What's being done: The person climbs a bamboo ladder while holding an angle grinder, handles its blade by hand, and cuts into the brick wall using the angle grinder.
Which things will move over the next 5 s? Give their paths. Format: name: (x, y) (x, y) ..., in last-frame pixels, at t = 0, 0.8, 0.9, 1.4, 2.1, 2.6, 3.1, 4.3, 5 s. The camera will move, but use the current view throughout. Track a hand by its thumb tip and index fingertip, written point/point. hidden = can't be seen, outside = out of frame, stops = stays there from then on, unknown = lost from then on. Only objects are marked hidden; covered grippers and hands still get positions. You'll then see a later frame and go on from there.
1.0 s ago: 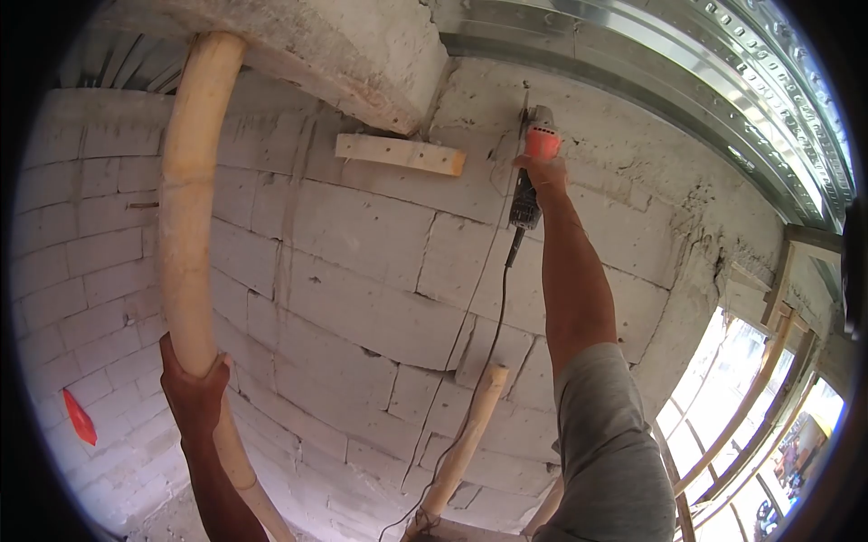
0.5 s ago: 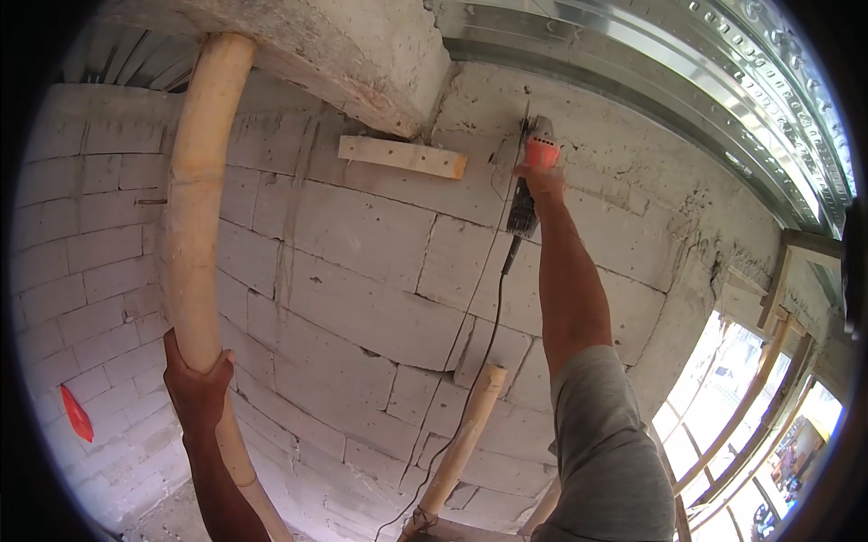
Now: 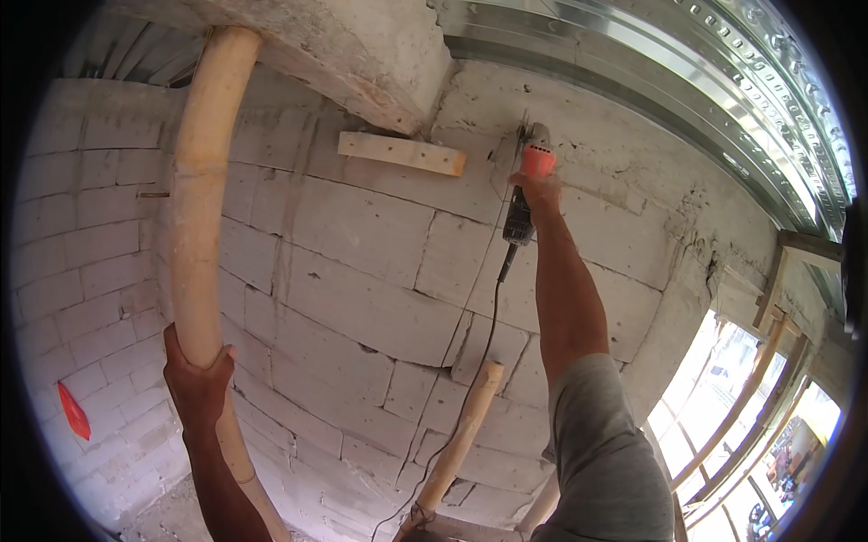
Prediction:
orange and black angle grinder: (530, 183) (557, 176) (556, 175) (550, 172) (547, 177) (547, 186) (545, 181) (517, 279) (523, 273)
right hand: (515, 180)/(527, 179) (541, 173)/(549, 172) (540, 173)/(548, 172) (533, 169)/(542, 168) (530, 172)/(539, 171) (529, 181)/(538, 181) (528, 176)/(538, 176) (502, 277)/(515, 276) (506, 271)/(518, 269)

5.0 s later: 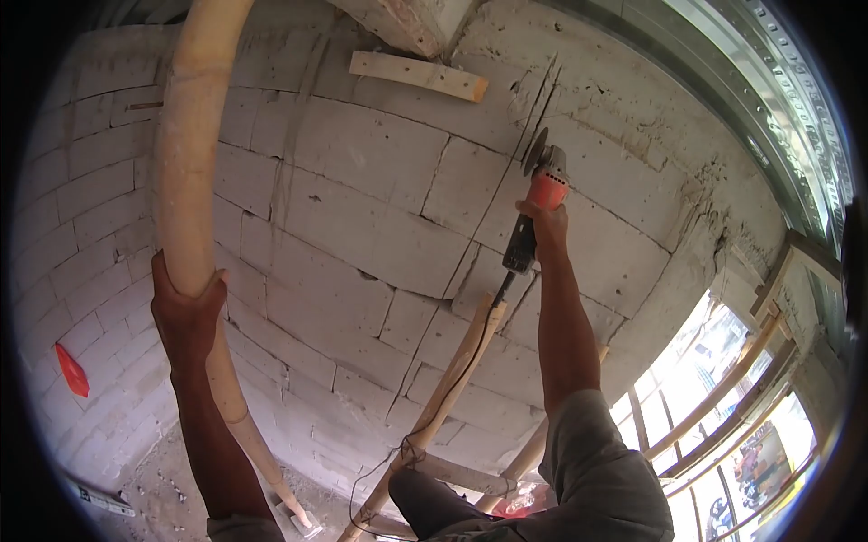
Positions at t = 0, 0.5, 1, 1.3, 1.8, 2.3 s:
orange and black angle grinder: (538, 209) (531, 219) (523, 227) (518, 236) (510, 253) (512, 249)
right hand: (521, 203)/(534, 204) (514, 214)/(528, 213) (506, 222)/(520, 220) (503, 231)/(515, 227) (494, 249)/(507, 246) (496, 245)/(509, 242)

